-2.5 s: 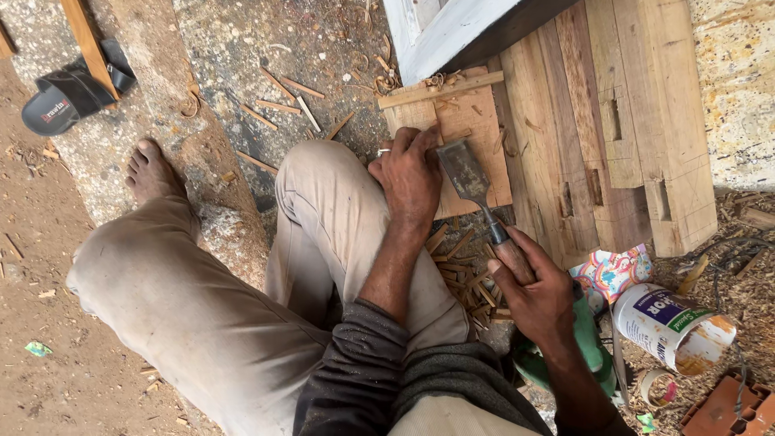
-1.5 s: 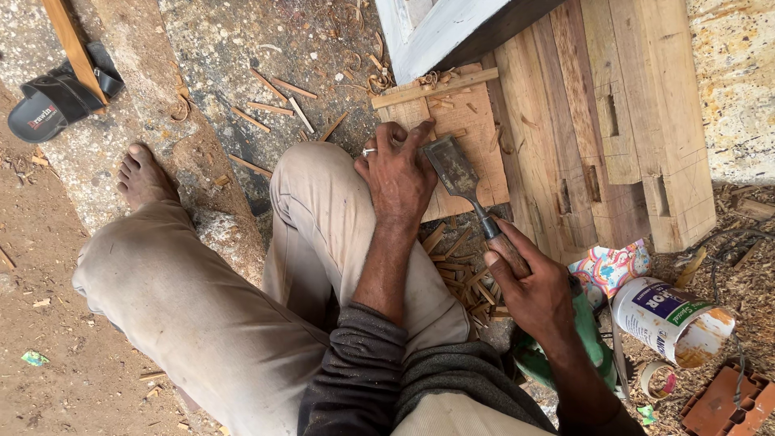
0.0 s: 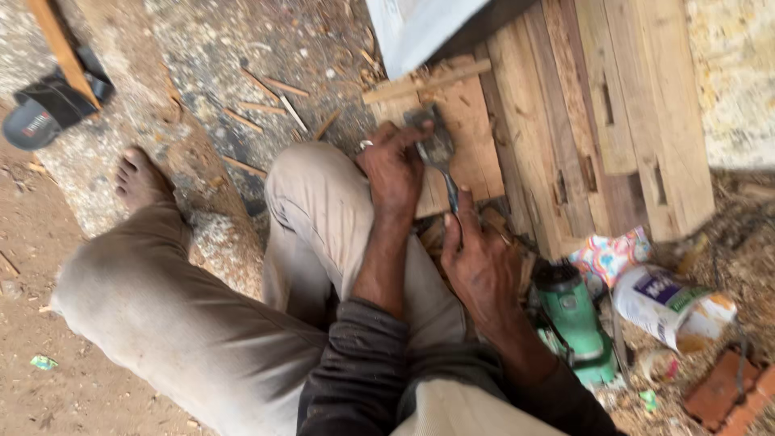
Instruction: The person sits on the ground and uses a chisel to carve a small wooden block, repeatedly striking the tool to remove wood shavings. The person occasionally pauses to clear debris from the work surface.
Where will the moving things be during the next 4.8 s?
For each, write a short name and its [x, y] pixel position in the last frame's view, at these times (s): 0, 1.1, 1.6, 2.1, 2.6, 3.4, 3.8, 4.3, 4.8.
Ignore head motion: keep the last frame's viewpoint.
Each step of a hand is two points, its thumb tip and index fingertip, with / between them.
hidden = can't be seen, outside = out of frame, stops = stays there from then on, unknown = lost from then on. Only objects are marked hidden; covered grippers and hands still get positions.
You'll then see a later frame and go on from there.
wide chisel with wooden handle: [451, 184] [494, 205] [477, 208] [469, 208] [472, 205] [441, 162] [480, 181] [489, 211] [473, 211]
left hand: [410, 141]/[424, 127] [423, 141]/[414, 135] [425, 145]/[419, 114] [410, 147]/[418, 116] [409, 145]/[425, 132] [408, 145]/[419, 127] [424, 139]/[410, 123] [427, 143]/[416, 144] [412, 153]/[421, 120]
right hand: [451, 222]/[466, 189] [510, 241]/[506, 215] [488, 249]/[499, 217] [481, 247]/[492, 219] [485, 243]/[492, 213] [450, 204]/[459, 168] [497, 204]/[482, 186] [497, 247]/[503, 215] [485, 249]/[497, 218]

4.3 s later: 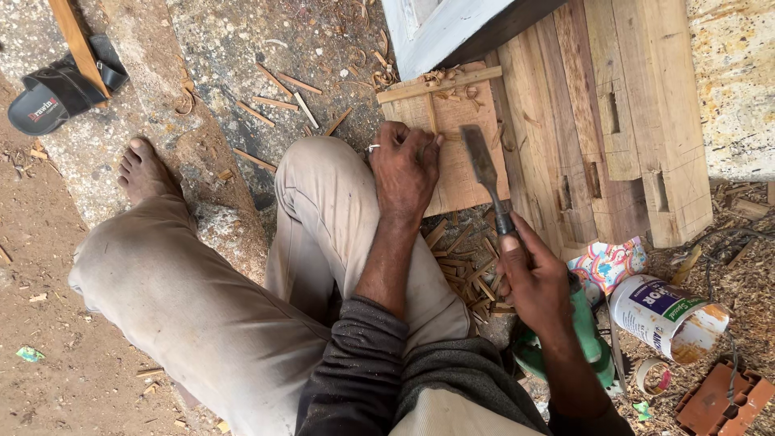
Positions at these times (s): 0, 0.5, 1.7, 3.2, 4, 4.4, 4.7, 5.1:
wide chisel with wooden handle: [499, 208] [484, 207] [448, 162] [461, 184] [543, 203] [574, 231] [589, 244] [594, 249]
thin wooden peg: [431, 116] [431, 107] hidden [431, 102] [363, 109] [320, 113] [288, 116] [288, 116]
left hand: [441, 139]/[430, 140] [425, 148]/[436, 116] [421, 138]/[436, 118] [419, 143]/[435, 110] [351, 110]/[350, 100] [473, 209]/[471, 205] [466, 252]/[492, 241] [457, 249]/[492, 233]
right hand: [506, 242]/[512, 213] [495, 244]/[506, 215] [452, 201]/[468, 166] [466, 218]/[478, 193] [560, 235]/[533, 223] [590, 265]/[564, 243] [607, 283]/[580, 254] [610, 287]/[586, 260]

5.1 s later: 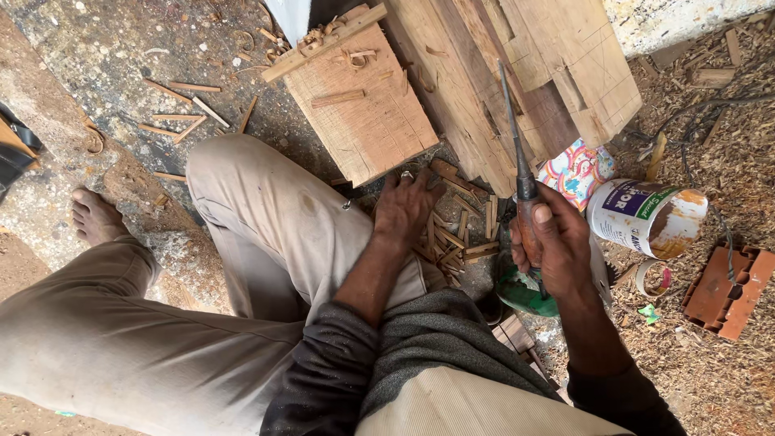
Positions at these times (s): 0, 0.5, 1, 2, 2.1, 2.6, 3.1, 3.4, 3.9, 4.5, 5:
wide chisel with wooden handle: [523, 173] [518, 174] [491, 160] [423, 159] [416, 161] [403, 171] [376, 159] [363, 141] [403, 133] [426, 157] [416, 168]
thin wooden peg: hidden hidden [298, 95] [311, 76] [310, 78] [315, 78] [313, 76] [312, 77] [315, 85] [318, 93] [318, 80]
left hand: [408, 212]/[440, 184] [417, 216]/[425, 215] [318, 121]/[313, 114] [336, 117]/[324, 96] [337, 119]/[326, 99] [327, 125]/[326, 100] [327, 120]/[332, 100] [323, 119]/[329, 100] [334, 120]/[326, 109] [335, 117]/[328, 122] [342, 123]/[327, 92]
right hand: [542, 208]/[524, 186] [535, 208]/[518, 190] [511, 195]/[496, 177] [442, 198]/[442, 167] [435, 200]/[437, 167] [425, 209]/[430, 178] [393, 199]/[395, 161] [381, 177]/[381, 139] [419, 153]/[413, 134] [446, 186]/[439, 165] [437, 204]/[441, 170]

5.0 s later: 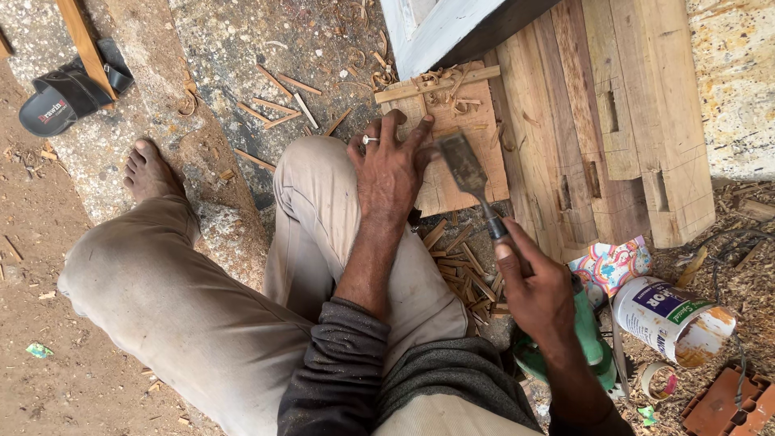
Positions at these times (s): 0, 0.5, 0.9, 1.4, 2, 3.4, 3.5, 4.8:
wide chisel with wooden handle: [488, 212] [470, 209] [454, 193] [454, 179] [443, 163] [490, 209] [490, 210] [476, 208]
left hand: [432, 151]/[428, 120] [412, 154]/[428, 119] [413, 148]/[431, 123] [420, 139]/[429, 112] [418, 144]/[429, 122] [428, 144]/[419, 141] [427, 144]/[418, 141] [420, 145]/[424, 123]
right hand: [501, 251]/[510, 220] [482, 249]/[489, 216] [457, 231]/[470, 198] [459, 215]/[471, 178] [447, 199]/[462, 165] [503, 238]/[496, 216] [504, 238]/[496, 217] [490, 250]/[496, 219]

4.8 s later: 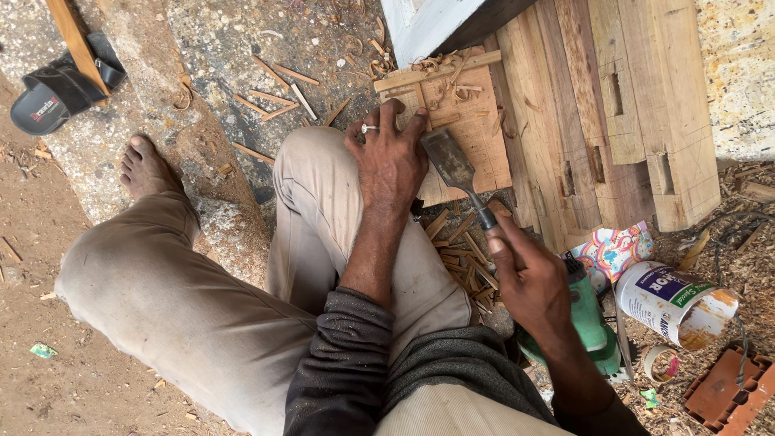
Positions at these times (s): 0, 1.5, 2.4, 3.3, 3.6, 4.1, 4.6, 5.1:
wide chisel with wooden handle: [478, 203] [447, 178] [438, 161] [498, 196] [501, 196] [474, 202] [465, 203] [451, 180]
left hand: [419, 139]/[423, 116] [412, 139]/[429, 124] [412, 142]/[425, 121] [425, 139]/[418, 143] [431, 137]/[419, 138] [416, 139]/[421, 115] stops
right hand: [493, 245]/[499, 213] [452, 216]/[463, 178] [442, 203]/[457, 170] [512, 224]/[510, 201] [513, 224]/[510, 201] [486, 244]/[498, 213] [477, 245]/[484, 210] [456, 220]/[469, 183]

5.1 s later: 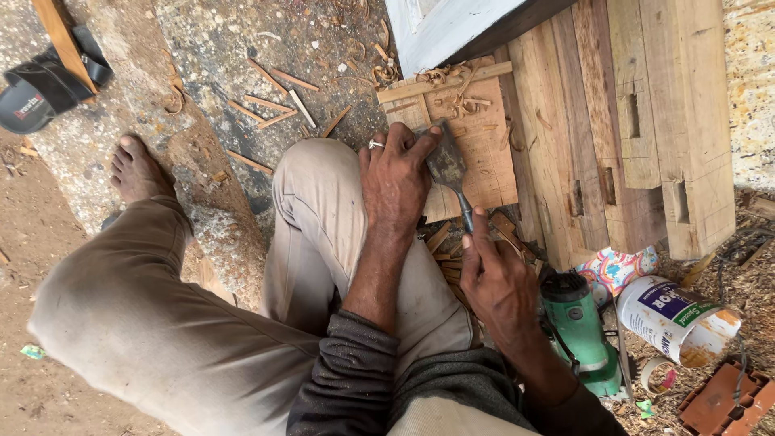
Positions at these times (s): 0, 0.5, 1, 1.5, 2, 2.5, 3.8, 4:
wide chisel with wooden handle: [463, 200] [460, 195] [453, 175] [500, 225] [469, 222] [455, 204] [605, 277] [610, 280]
left hand: [423, 151]/[436, 133] [417, 156]/[437, 133] [423, 152]/[433, 115] [431, 154]/[436, 141] [427, 157]/[439, 132] [423, 156]/[441, 129] [480, 349]/[488, 350] outside
right hand: [466, 241]/[481, 203] [463, 234]/[476, 199] [458, 213]/[468, 181] [512, 266]/[526, 232] [473, 264]/[488, 227] [452, 243]/[470, 206] [575, 323]/[584, 284] [578, 328]/[587, 289]

